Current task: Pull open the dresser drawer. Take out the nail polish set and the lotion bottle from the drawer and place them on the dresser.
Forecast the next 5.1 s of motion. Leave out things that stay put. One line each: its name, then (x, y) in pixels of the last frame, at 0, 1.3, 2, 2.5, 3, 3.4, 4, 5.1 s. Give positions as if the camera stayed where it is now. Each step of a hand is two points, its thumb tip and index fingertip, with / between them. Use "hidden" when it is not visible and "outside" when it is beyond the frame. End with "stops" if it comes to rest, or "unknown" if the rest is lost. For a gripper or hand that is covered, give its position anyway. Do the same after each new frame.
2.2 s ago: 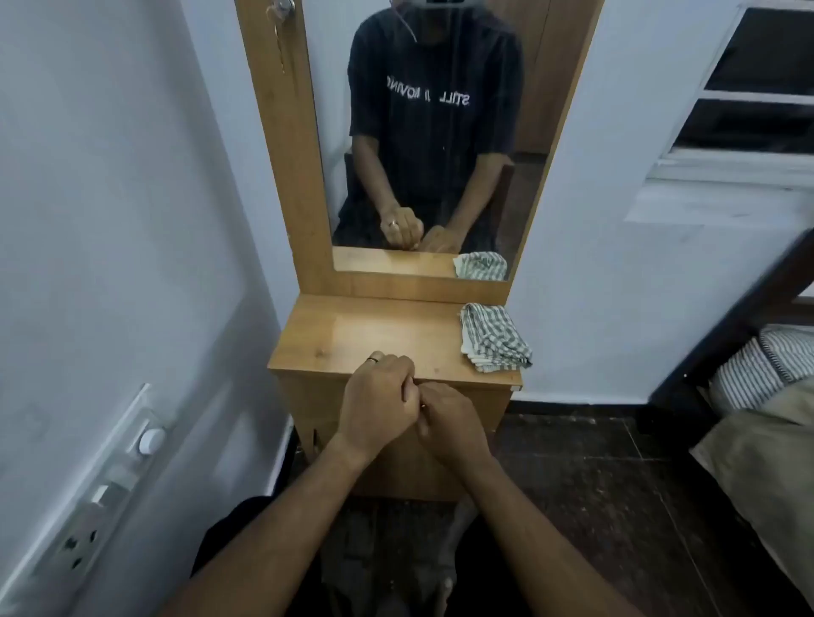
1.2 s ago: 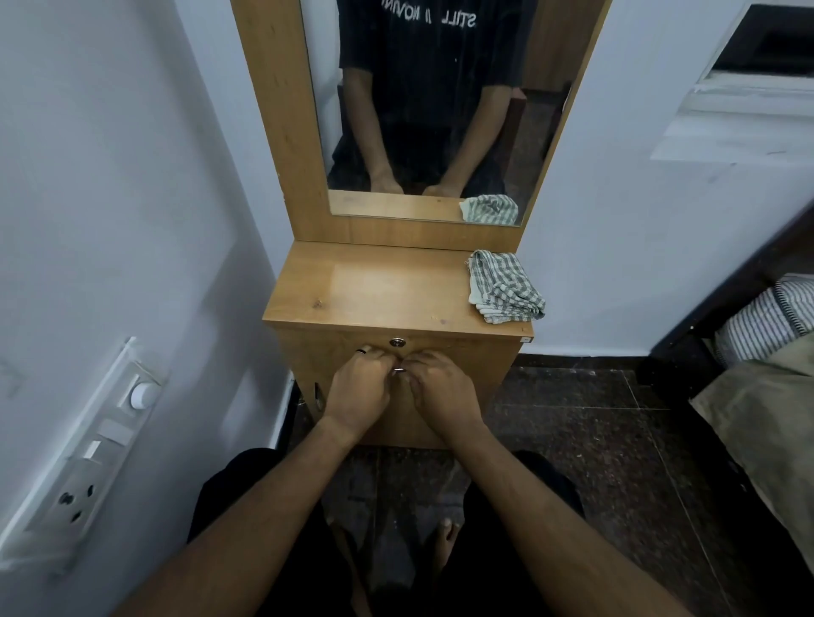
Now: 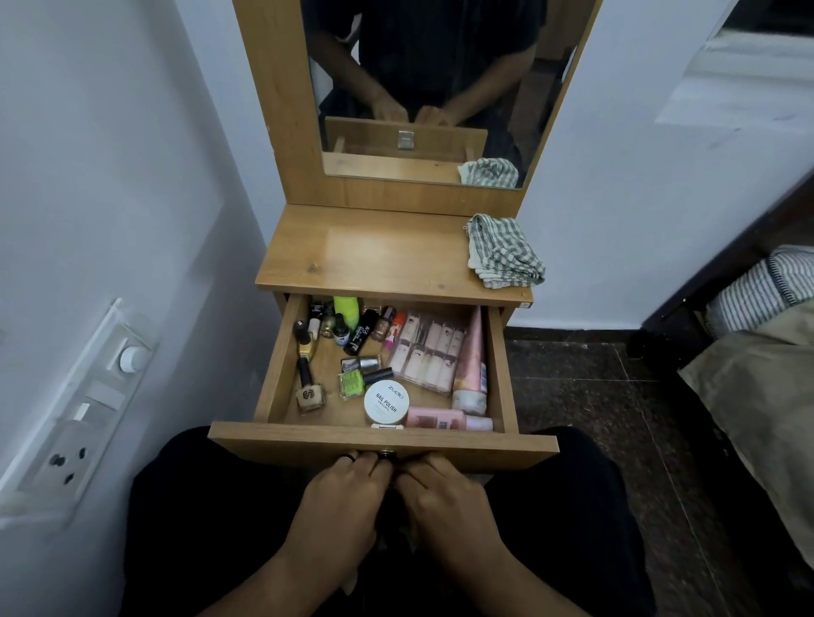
left hand: (364, 547)/(389, 501) (377, 513)/(384, 492) (404, 344)/(401, 350) (382, 346)/(381, 341) (404, 348)/(388, 344) (409, 341)/(394, 362) (408, 332)/(397, 364) (415, 353)/(399, 362)
right hand: (399, 506)/(395, 500) (401, 511)/(395, 497) (413, 361)/(414, 355) (431, 359)/(434, 350) (421, 362)/(436, 350) (414, 368)/(431, 358) (421, 353)/(433, 358) (419, 368)/(432, 356)

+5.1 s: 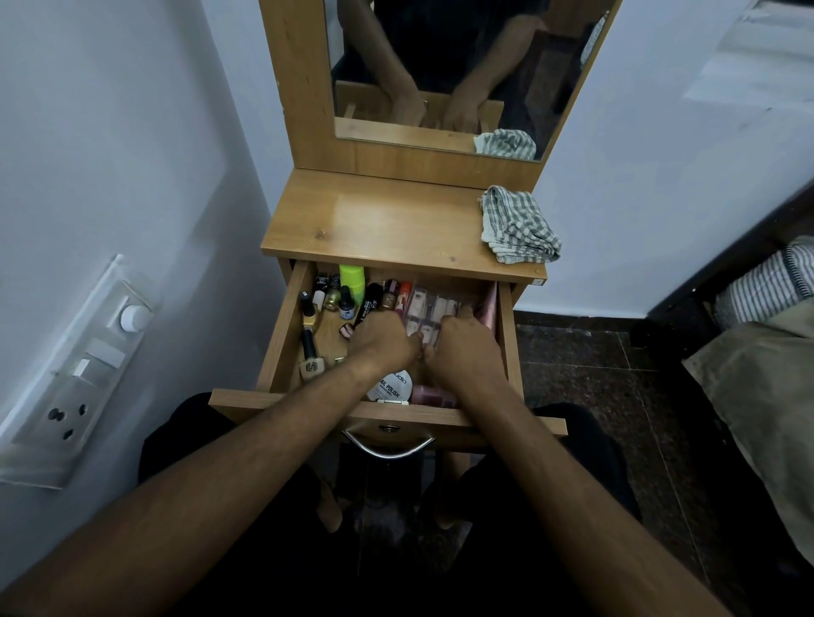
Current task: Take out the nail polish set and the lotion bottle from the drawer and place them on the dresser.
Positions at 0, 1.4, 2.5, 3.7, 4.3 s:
clear box of artificial nails: (430, 318) (414, 324) (393, 311) (412, 201) (414, 204)
left hand: (421, 327)/(404, 335) (390, 311)/(389, 327) (375, 312)/(373, 318) (395, 196)/(386, 198) (398, 194)/(383, 193)
right hand: (425, 341)/(438, 331) (431, 327)/(449, 295) (426, 325)/(443, 267) (447, 200)/(453, 191) (450, 204)/(449, 199)

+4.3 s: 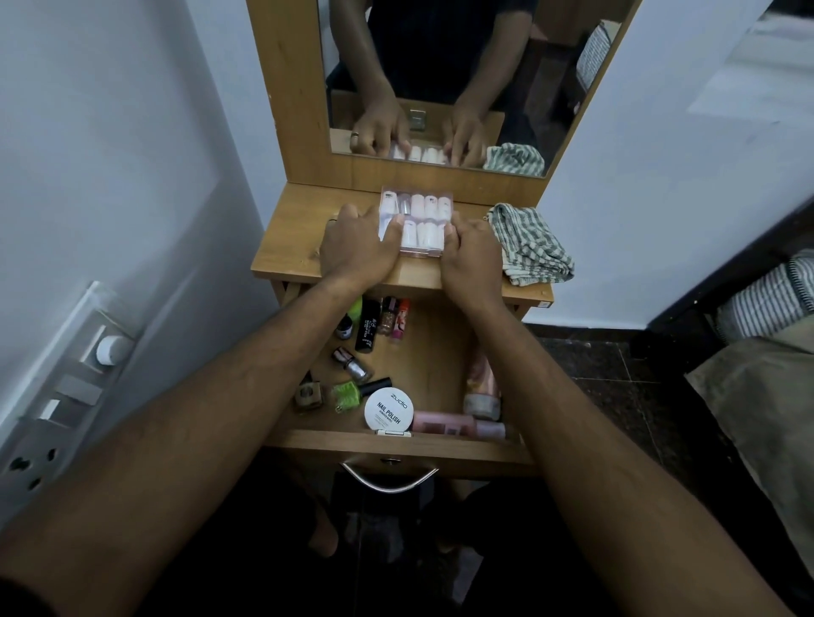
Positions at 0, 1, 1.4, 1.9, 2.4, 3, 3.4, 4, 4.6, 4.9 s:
pink Vaseline lotion tube: (482, 382) (484, 337) (456, 352) (467, 366) (494, 282) (490, 227) (482, 228) (481, 234) stops
small pink bottle with pale cap: (455, 425) (455, 425) (455, 425) (455, 425) (455, 425) (455, 425) (455, 425) (455, 425) (444, 420) (439, 413)
left hand: (397, 213)/(381, 210) (390, 219)/(389, 215) (384, 268)/(391, 258) (448, 354)/(450, 332) (483, 286)/(476, 248) (479, 218)/(479, 209) (474, 225)/(478, 217) (459, 345)/(455, 336) (443, 417)/(444, 407) (441, 420)/(436, 400)
right hand: (452, 223)/(451, 217) (460, 356)/(485, 349) (440, 355)/(470, 354) (467, 347)/(458, 352) (504, 284)/(492, 273) (491, 213)/(501, 209) (491, 213)/(495, 217) (481, 321)/(479, 312) (453, 390)/(450, 373) (449, 393)/(450, 371)

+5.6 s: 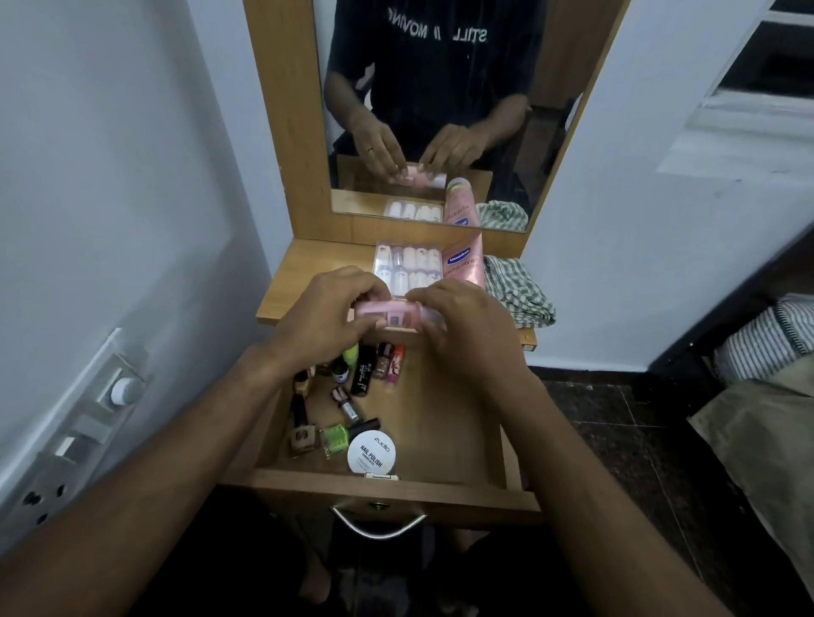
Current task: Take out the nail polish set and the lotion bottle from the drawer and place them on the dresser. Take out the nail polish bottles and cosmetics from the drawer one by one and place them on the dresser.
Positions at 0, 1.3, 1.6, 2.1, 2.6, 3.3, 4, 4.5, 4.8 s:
beige nail polish with black cap: (301, 430) (301, 430) (301, 430) (309, 438) (327, 413) (316, 275) (300, 223) (308, 214) (308, 214)
yellow nail polish with black cap: (300, 380) hidden hidden (285, 372) (299, 372) (302, 296) (298, 281) (299, 271) (299, 249)
left hand: (382, 322)/(386, 301) (311, 353)/(314, 336) (298, 369)/(302, 357) (291, 371)/(293, 352) (302, 376)/(302, 356) (307, 286)/(297, 285) (301, 272)/(292, 274) (305, 263)/(298, 257) (304, 246)/(297, 239)
right hand: (418, 320)/(411, 297) (355, 403)/(348, 400) (319, 411)/(319, 410) (308, 418)/(311, 398) (321, 397)/(326, 388) (328, 267)/(329, 251) (307, 211)/(310, 198) (331, 225)/(324, 202) (340, 247)/(334, 230)

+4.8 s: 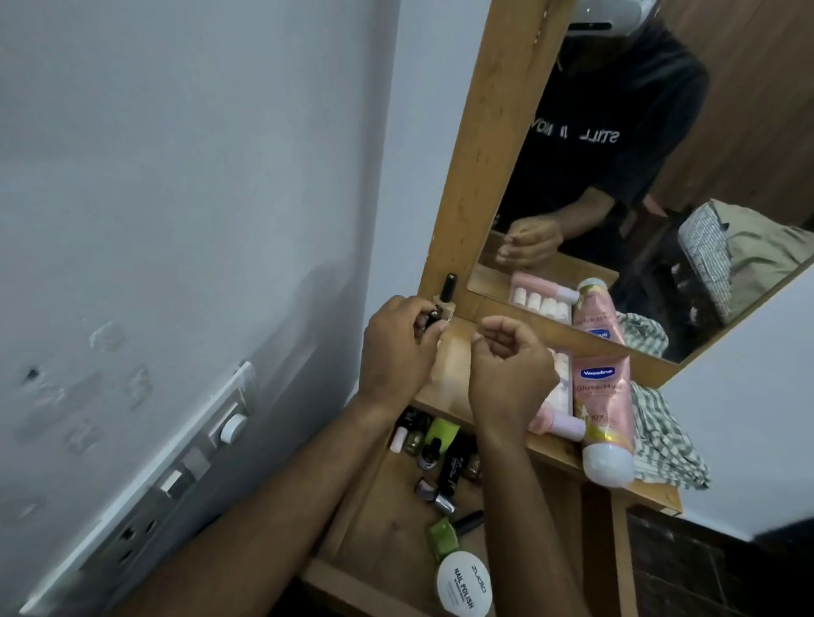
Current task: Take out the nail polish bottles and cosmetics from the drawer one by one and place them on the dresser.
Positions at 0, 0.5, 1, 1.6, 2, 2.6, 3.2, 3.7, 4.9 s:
yellow nail polish with black cap: (431, 322) (446, 306) stops
round white nail polish remover tub: (463, 584) (463, 584) (463, 584) (463, 584) (468, 595) (461, 584) (452, 384) (472, 350) (477, 337)
left hand: (442, 323)/(436, 314) (452, 300)/(448, 293) (453, 307)/(447, 289) (458, 456)/(469, 450) (445, 555)/(449, 553) (453, 562)/(447, 545) (432, 367)/(422, 367) (462, 340)/(452, 348) (432, 490)/(448, 489)
right hand: (481, 336)/(483, 319) (452, 433)/(444, 419) (457, 450)/(452, 429) (469, 541)/(476, 537) (463, 586)/(473, 568) (464, 567)/(467, 545) (463, 413)/(477, 390) (419, 477)/(417, 468) (477, 554)/(473, 527)

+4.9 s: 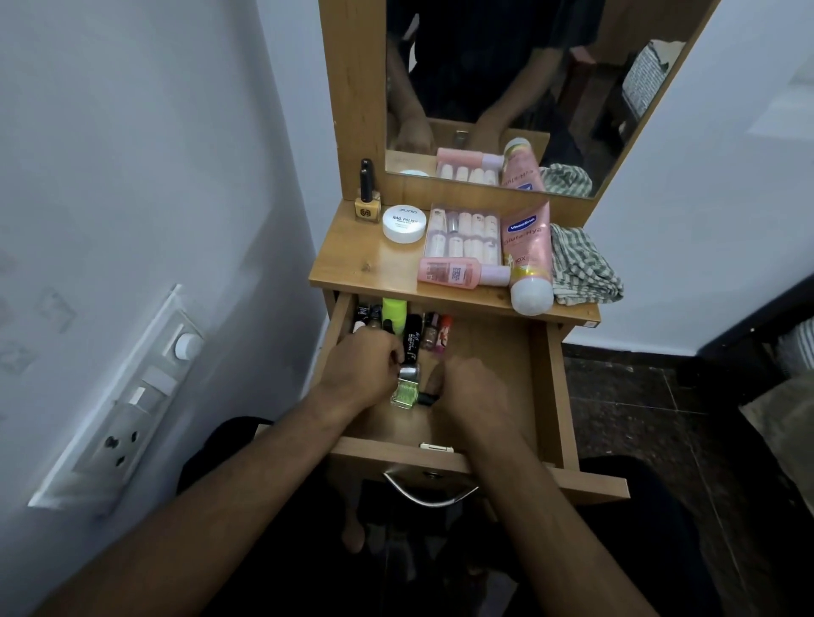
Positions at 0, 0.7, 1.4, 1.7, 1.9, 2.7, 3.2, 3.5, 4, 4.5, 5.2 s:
green nail polish with black cap: (410, 396) (430, 321) (370, 214) stops
nail polish with silver cap: (406, 373) (383, 338) (339, 196) (344, 194) stops
small blue nail polish with black cap: (388, 336) (388, 336) (388, 336) (388, 336) (388, 336) (388, 336) (388, 336) (388, 336) (385, 334) (382, 332) (314, 247)
black nail polish bottle with white lettering: (412, 337) (412, 337) (412, 337) (412, 337) (412, 337) (412, 337) (412, 337) (412, 337) (412, 328) (414, 340) (367, 253)
left hand: (390, 361)/(404, 357) (382, 357)/(380, 342) (350, 208)/(337, 199) (352, 208)/(340, 197) (352, 213)/(343, 197) (352, 213)/(340, 196) (349, 236)/(344, 219) (375, 281)/(381, 273) (385, 320)/(390, 312) (383, 338)/(384, 332) (306, 223)/(298, 216)
right hand: (439, 400)/(434, 383) (444, 298)/(449, 293) (370, 200)/(374, 189) (369, 199)/(373, 187) (360, 199)/(366, 187) (352, 199)/(373, 180) (398, 336)/(403, 333) (405, 350)/(415, 342) (401, 341)/(409, 326) (401, 350)/(418, 338) (366, 267)/(374, 247)

